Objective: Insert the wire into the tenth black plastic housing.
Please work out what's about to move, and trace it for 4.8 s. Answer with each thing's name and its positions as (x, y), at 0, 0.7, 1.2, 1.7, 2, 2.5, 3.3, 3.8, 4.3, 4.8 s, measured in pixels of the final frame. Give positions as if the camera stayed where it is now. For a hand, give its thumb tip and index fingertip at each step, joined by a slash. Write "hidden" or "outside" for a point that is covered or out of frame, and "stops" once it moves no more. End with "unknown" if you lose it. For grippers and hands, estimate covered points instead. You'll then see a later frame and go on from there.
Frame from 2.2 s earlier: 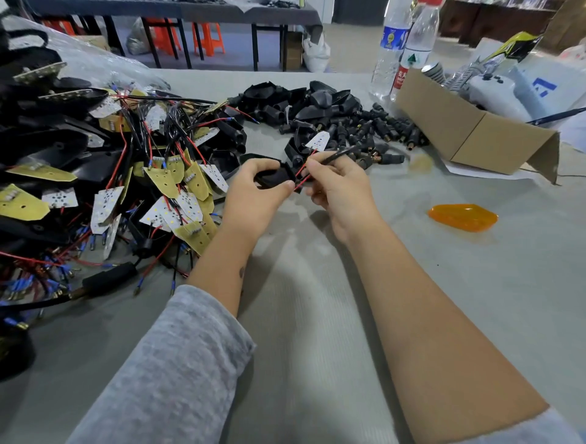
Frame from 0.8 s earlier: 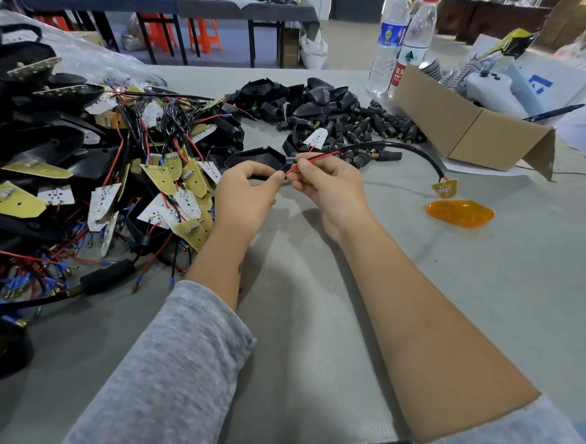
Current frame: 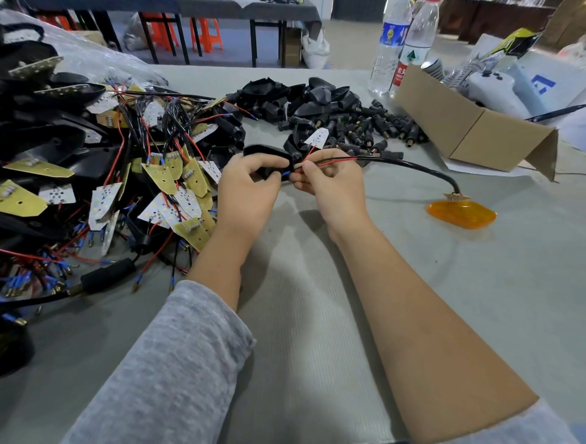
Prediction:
black plastic lamp housing: (266, 157) (275, 160) (286, 162) (295, 156) (295, 154) (298, 155) (291, 169) (292, 167) (298, 157) (279, 165)
LED board with sleeved red and black wire: (457, 197) (452, 198) (451, 201) (455, 203) (458, 201) (457, 201) (425, 189) (411, 193) (396, 177) (361, 154)
left hand: (276, 173)/(290, 162) (279, 183)/(287, 147) (289, 178)/(283, 153) (277, 166)/(280, 152) (282, 164)/(279, 141) (286, 160)/(291, 151) (242, 148)/(266, 146) (270, 156)/(288, 148) (267, 145)/(270, 135) (237, 149)/(257, 150)
right hand: (308, 165)/(308, 162) (306, 170)/(306, 170) (301, 165)/(301, 165) (307, 160)/(308, 156) (301, 165)/(302, 160) (327, 140)/(294, 160) (321, 147)/(316, 153) (301, 157)/(296, 162) (320, 149)/(317, 157) (282, 177)/(279, 181)

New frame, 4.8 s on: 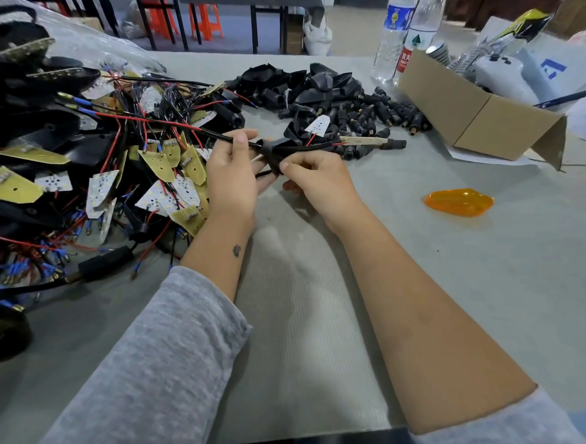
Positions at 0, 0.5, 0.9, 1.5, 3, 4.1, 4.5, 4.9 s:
black plastic lamp housing: (279, 153) (273, 147) (273, 147) (278, 150) (299, 225) (307, 240) (307, 252) (329, 273)
LED board with sleeved red and black wire: (363, 141) (332, 145) (332, 146) (304, 156) (298, 229) (307, 239) (314, 258) (341, 282)
left hand: (236, 136)/(256, 137) (212, 141)/(235, 142) (213, 140)/(236, 141) (247, 143)/(253, 136) (313, 170)/(326, 194) (319, 174)/(295, 207) (248, 142)/(264, 143) (247, 127)/(267, 127)
right hand: (282, 165)/(279, 169) (311, 148)/(321, 166) (325, 152)/(327, 142) (311, 151)/(309, 154) (319, 145)/(310, 154) (318, 152)/(318, 159) (287, 175)/(290, 184) (282, 202)/(291, 202)

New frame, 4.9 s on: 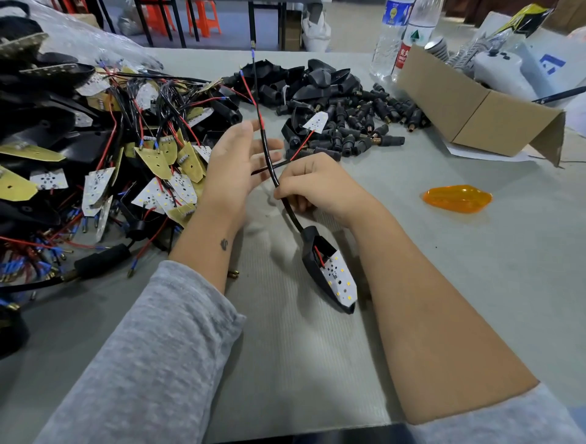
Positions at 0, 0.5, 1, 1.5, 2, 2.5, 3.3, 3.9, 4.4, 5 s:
black plastic lamp housing: (327, 270) (340, 274) (325, 278) (323, 283) (321, 286) (320, 286) (325, 289) (325, 288) (326, 291) (316, 304)
LED board with sleeved red and black wire: (339, 278) (361, 271) (346, 274) (343, 280) (341, 283) (339, 285) (343, 283) (345, 282) (347, 289) (331, 302)
black rubber stem with threaded end: hidden hidden hidden (305, 170) (308, 163) (328, 130) (320, 138) (315, 139) (306, 140) (296, 146)
left hand: (244, 123)/(264, 123) (227, 140)/(244, 138) (247, 157)/(260, 147) (265, 160)/(283, 158) (272, 151)/(276, 148) (287, 143)/(288, 149) (278, 152)/(288, 153) (288, 149)/(290, 154) (286, 149)/(290, 154) (270, 154)/(275, 138)
right hand: (280, 199)/(288, 199) (284, 203)/(290, 206) (308, 169)/(303, 142) (295, 177)/(288, 166) (309, 173)/(310, 164) (336, 127)/(328, 135) (328, 125)/(315, 132) (323, 127)/(310, 130) (311, 130)/(307, 124) (301, 146)/(297, 128)

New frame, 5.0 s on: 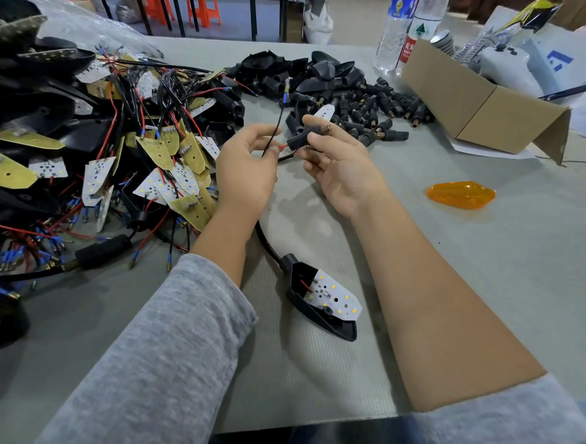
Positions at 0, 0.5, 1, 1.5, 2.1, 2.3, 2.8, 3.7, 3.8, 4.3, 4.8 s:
black plastic lamp housing: (318, 298) (319, 301) (319, 303) (321, 307) (318, 325) (330, 357) (326, 353) (335, 384) (330, 364) (327, 334) (329, 334)
LED board with sleeved red and black wire: (333, 297) (335, 299) (334, 304) (337, 307) (334, 324) (347, 354) (336, 338) (346, 366) (341, 344) (339, 316) (353, 324)
black rubber stem with threaded end: (301, 139) (297, 142) (303, 141) (305, 157) (311, 139) (304, 148) (303, 149) (299, 153) (303, 149) (324, 141) (319, 141)
left hand: (274, 147)/(280, 131) (271, 154)/(278, 135) (283, 151)/(277, 136) (280, 138)/(286, 113) (266, 137)/(278, 133) (282, 143)/(290, 139) (276, 132)/(289, 128) (261, 137)/(273, 120) (254, 132)/(267, 114) (284, 144)/(291, 140) (287, 147)/(294, 144)
right hand: (306, 140)/(302, 121) (303, 137)/(297, 124) (319, 123)/(301, 124) (319, 132)/(302, 143) (328, 113)/(309, 126) (317, 119)/(301, 134) (320, 126)/(302, 136) (313, 128)/(296, 141) (321, 128)/(303, 137) (348, 131)/(326, 131) (345, 126)/(322, 129)

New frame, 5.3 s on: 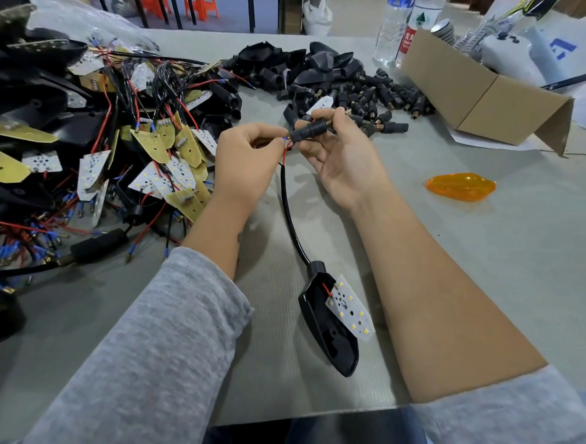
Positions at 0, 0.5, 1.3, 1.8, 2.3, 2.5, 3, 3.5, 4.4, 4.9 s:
black plastic lamp housing: (328, 320) (328, 320) (334, 330) (344, 349) (338, 337) (338, 336) (338, 332) (343, 340) (345, 330) (348, 330)
LED board with sleeved red and black wire: (351, 308) (350, 307) (357, 318) (363, 333) (360, 319) (360, 318) (361, 315) (366, 324) (356, 312) (358, 322)
left hand: (280, 140)/(288, 130) (284, 140)/(284, 120) (290, 148)/(293, 126) (292, 143)/(293, 130) (282, 136)/(283, 139) (281, 133)/(285, 138) (276, 135)/(284, 140) (278, 135)/(288, 142) (294, 146)/(296, 145) (290, 150)/(299, 154)
right hand: (335, 113)/(311, 119) (335, 113)/(310, 119) (334, 113)/(311, 124) (332, 112)/(309, 122) (334, 113)/(311, 119) (330, 113)/(306, 116) (307, 129)/(306, 116) (302, 132)/(308, 124) (311, 125)/(317, 125) (316, 131)/(308, 125)

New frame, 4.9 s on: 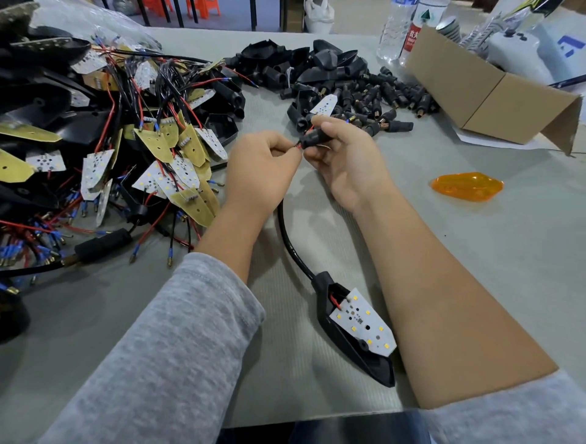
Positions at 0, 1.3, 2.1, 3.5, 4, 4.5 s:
black plastic lamp housing: (353, 330) (340, 310) (336, 301) (331, 296) (328, 297) (328, 299)
LED board with sleeved red and black wire: (363, 322) (347, 297) (343, 290) (339, 286) (337, 293) (339, 297)
black rubber stem with threaded end: (315, 137) (317, 127) (305, 135) (293, 135) (314, 125) (313, 136)
left hand: (295, 149)/(304, 153) (293, 143)/(308, 151) (282, 151)/(288, 151) (267, 144)/(275, 141) (287, 137)/(295, 137) (299, 143)/(305, 148)
right hand: (321, 130)/(312, 124) (318, 117)/(321, 130) (330, 128)/(329, 126) (328, 140)/(319, 129) (327, 118)/(326, 111) (324, 119)/(316, 121)

